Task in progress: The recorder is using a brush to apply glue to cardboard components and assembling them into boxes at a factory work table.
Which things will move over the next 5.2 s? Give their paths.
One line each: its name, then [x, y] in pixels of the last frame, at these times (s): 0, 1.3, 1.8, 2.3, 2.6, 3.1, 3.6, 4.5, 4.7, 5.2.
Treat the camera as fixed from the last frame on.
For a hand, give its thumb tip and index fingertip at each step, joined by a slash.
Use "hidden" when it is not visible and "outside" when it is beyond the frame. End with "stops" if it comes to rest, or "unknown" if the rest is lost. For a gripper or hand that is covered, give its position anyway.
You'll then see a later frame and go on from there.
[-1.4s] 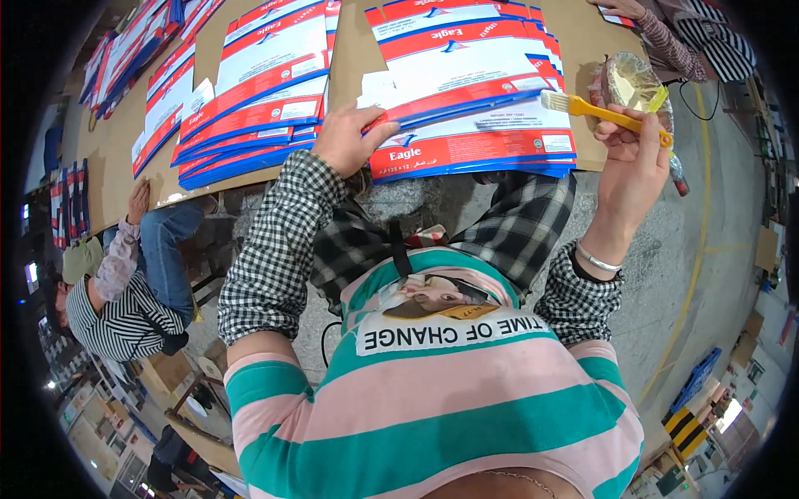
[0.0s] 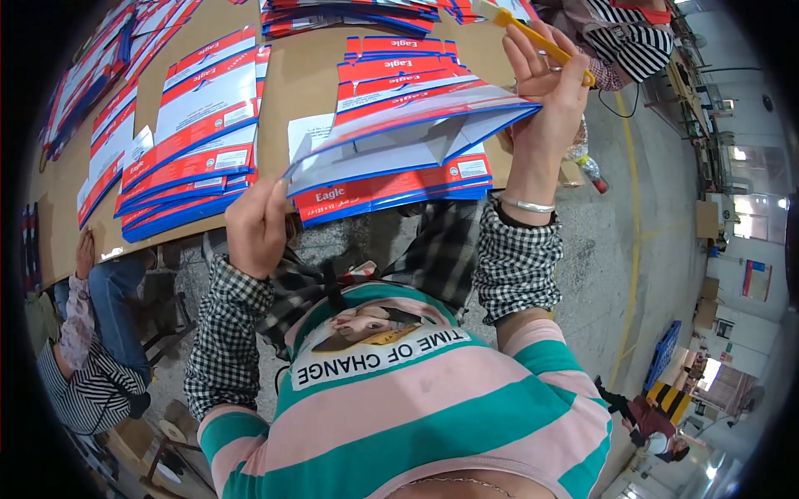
yellow glue brush: [537, 40] [535, 37] [658, 149] [657, 101] [654, 101] [572, 70] [538, 109] [462, 106] [448, 94] [446, 74]
red, white and blue Eagle carton: [409, 135] [400, 154] [367, 75] [175, 68] [220, 94] [212, 90] stops
red, white and blue Eagle carton: [406, 185] [406, 185] [406, 185] [406, 185] [406, 185] [406, 185] [410, 131] [397, 94] [371, 91] [354, 84]
left hand: [285, 187]/[286, 178] [308, 171]/[294, 165] [234, 142]/[233, 126] [133, 156]/[134, 133] [156, 172]/[160, 152] [350, 194]/[334, 136] [329, 179]/[313, 145] [260, 162]/[265, 154] [247, 165]/[257, 151] [241, 159]/[252, 147]
right hand: [595, 59]/[558, 33] [600, 65]/[557, 35] [708, 175]/[693, 127] [692, 161]/[669, 114] [686, 148]/[664, 106] [633, 108]/[596, 73] [585, 125]/[556, 103] [404, 145]/[412, 130] [391, 142]/[404, 115] [390, 119]/[382, 103]

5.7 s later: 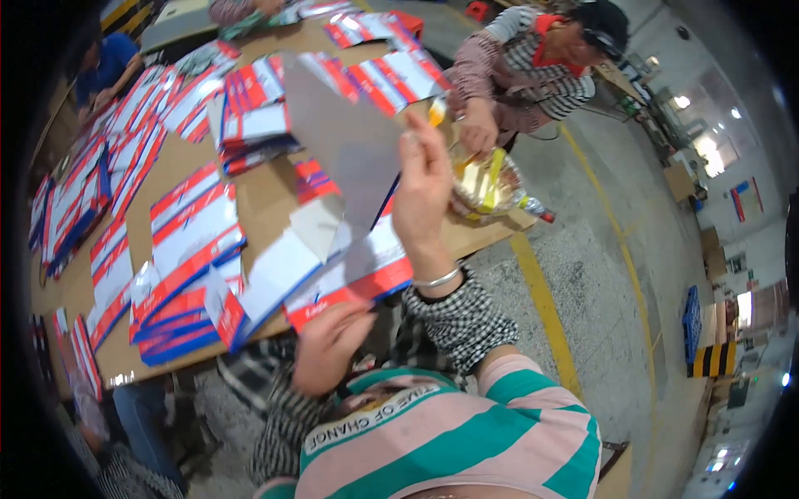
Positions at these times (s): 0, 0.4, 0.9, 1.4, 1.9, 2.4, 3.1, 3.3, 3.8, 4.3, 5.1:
yellow glue brush: [436, 115] [443, 132] [452, 152] [428, 172] [424, 183] [439, 215] [480, 164] [475, 164] [510, 164] [353, 221] [321, 248]
red, white and blue Eagle carton: [343, 162] [355, 164] [328, 135] [303, 164] [306, 184] [323, 194] [316, 205] [317, 197] [321, 210] [356, 176] [350, 193]
left hand: [365, 327]/[366, 309] [322, 240]/[352, 228] [272, 237]/[303, 224] [264, 247]/[283, 237] [263, 249]/[278, 242] [269, 260]/[263, 251] [256, 283]/[267, 275] [255, 282]/[266, 275] [263, 288]/[268, 280] [279, 278]/[287, 262] [273, 281]/[285, 257]
right hand: [409, 137]/[403, 126] [477, 150]/[464, 137] [438, 187]/[432, 175] [391, 227]/[383, 213] [405, 235]/[400, 223] [417, 251]/[414, 227] [492, 149]/[487, 156] [484, 149]/[480, 158] [552, 162]/[532, 160] [396, 185]/[368, 201] [331, 229]/[322, 235]

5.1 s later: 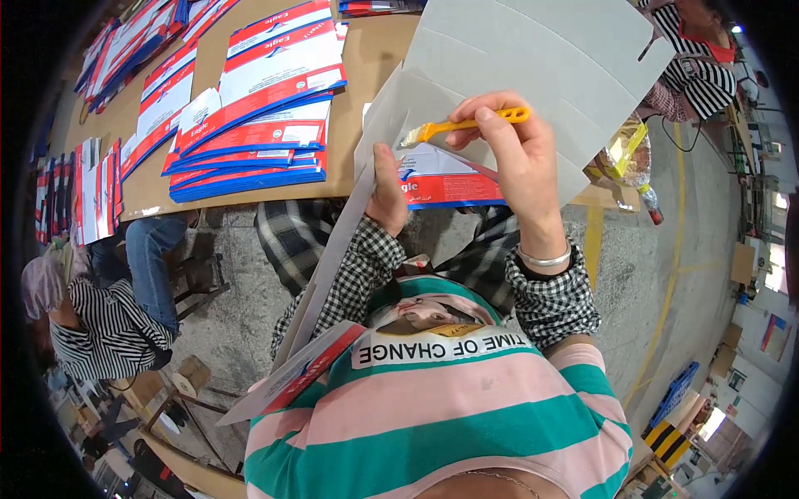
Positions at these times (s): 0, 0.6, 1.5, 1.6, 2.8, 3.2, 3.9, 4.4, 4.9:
yellow glue brush: [462, 125] [456, 131] [500, 121] [512, 114] [587, 120] [591, 126] [605, 123] [601, 134] [574, 138]
red, white and blue Eagle carton: [512, 81] [516, 82] [516, 81] [524, 78] [427, 153] [427, 153] [427, 153] [425, 160] [437, 126]
left hand: [369, 139]/[390, 118] [372, 142]/[393, 125] [375, 148]/[393, 133] [379, 145]/[396, 132] [265, 297]/[289, 302] [258, 236]/[280, 240] [278, 304]/[298, 307] [350, 256]/[316, 195] [351, 200]/[339, 190]
right hand: [486, 109]/[469, 111] [469, 121]/[459, 120] [538, 103]/[517, 107] [567, 98]/[537, 100] [652, 140]/[624, 124] [643, 139]/[620, 129] [662, 147]/[636, 128] [661, 154]/[629, 132] [638, 151]/[602, 131]

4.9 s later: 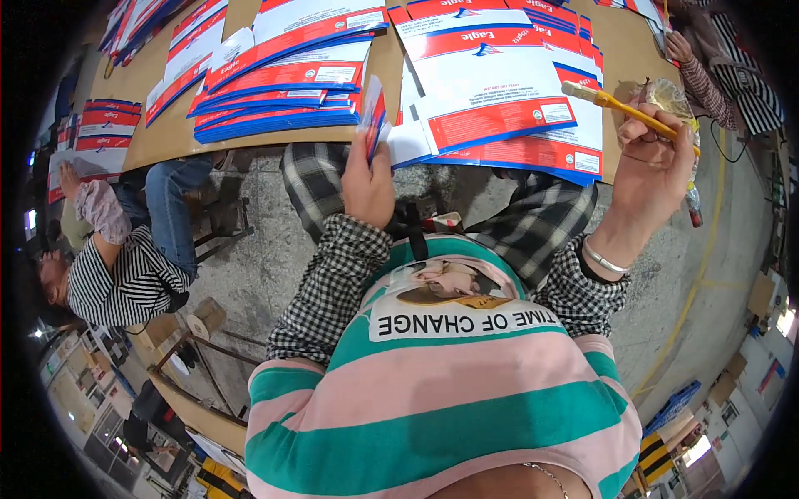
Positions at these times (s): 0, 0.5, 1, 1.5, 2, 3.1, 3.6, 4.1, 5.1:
yellow glue brush: [627, 111] [623, 109] [626, 114] [529, 82] [494, 98] [491, 75] [460, 76] [463, 76] [504, 99]
red, white and blue Eagle carton: [481, 77] [482, 71] [486, 68] [507, 57] [528, 58] [559, 90] [564, 93] [565, 97] [517, 114]
left hand: [382, 147]/[370, 136] [449, 125]/[382, 124] [428, 129]/[404, 106] [405, 144]/[395, 125] [434, 181]/[387, 116] [463, 140]/[401, 107] [425, 133]/[412, 103] [437, 144]/[416, 113] [409, 160]/[409, 139]
right hand: [692, 139]/[658, 109] [672, 130]/[649, 107] [674, 140]/[653, 117] [598, 90]/[546, 63] [572, 75]/[501, 59] [537, 91]/[484, 64] [526, 96]/[471, 70] [527, 94]/[471, 68] [596, 56]/[533, 51]

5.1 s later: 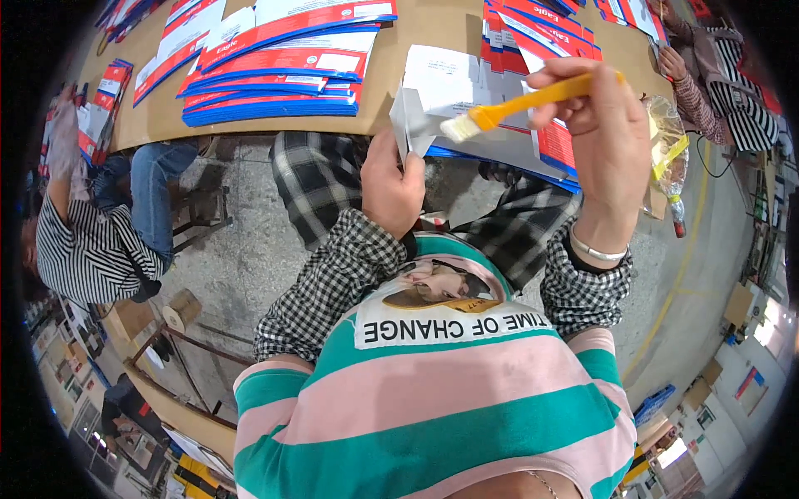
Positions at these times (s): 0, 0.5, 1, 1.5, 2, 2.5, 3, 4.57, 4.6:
yellow glue brush: [524, 102] [451, 108] [431, 123] [432, 127] [429, 127] [433, 121] [548, 27] [693, 176] [691, 171]
red, white and blue Eagle carton: [524, 119] [540, 112] [546, 115] [546, 113] [547, 114] [550, 115] [542, 114] [509, 114] [511, 116]
left hand: [411, 154]/[413, 133] [410, 163]/[405, 137] [408, 167]/[403, 141] [408, 167]/[403, 139] [407, 166]/[402, 139] [408, 167]/[403, 139] [403, 156]/[404, 143] [407, 105]/[382, 141] [406, 124]/[384, 149]
right hand: [616, 74]/[557, 62] [456, 99]/[448, 102] [434, 118]/[428, 122] [436, 111]/[431, 117] [431, 110]/[428, 116] [433, 109]/[429, 117] [685, 78]/[652, 45] [717, 199]/[708, 187] [715, 189]/[705, 178]

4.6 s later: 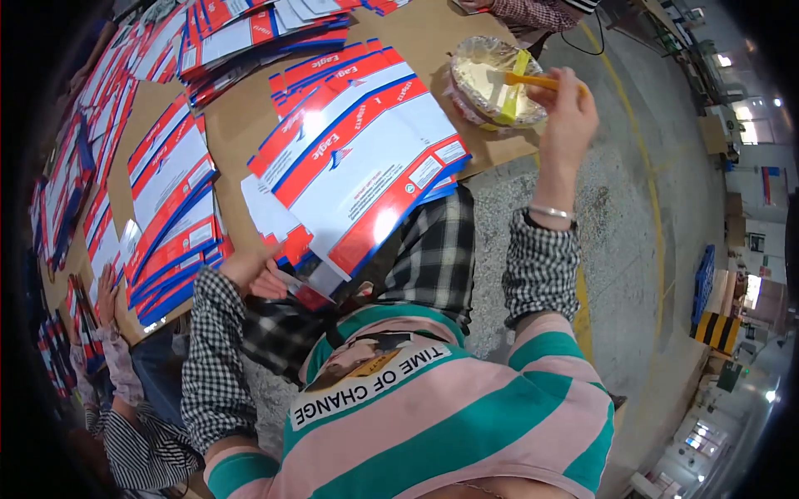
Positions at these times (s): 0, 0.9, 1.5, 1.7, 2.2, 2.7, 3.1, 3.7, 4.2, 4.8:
yellow glue brush: [534, 81] [496, 65] [507, 74] [479, 144] [390, 211] [385, 223] [373, 234] [367, 245] [365, 251] [375, 234]
red, white and blue Eagle carton: [356, 172] [280, 150] [251, 128] [267, 140] [283, 166] [285, 168] [295, 167] stops
left hand: [278, 245]/[280, 271] [279, 291]/[290, 277] [290, 256]/[295, 237] [303, 249]/[303, 232] [308, 247]/[308, 229] stops
right hand: [571, 74]/[555, 74] [512, 50]/[501, 57] [568, 76]/[546, 75] [539, 114]/[509, 117] [416, 187]/[404, 190] [403, 199]/[395, 202] [393, 215]/[383, 215] [383, 235]/[374, 235] [379, 242]/[368, 244] [389, 225]/[378, 228]

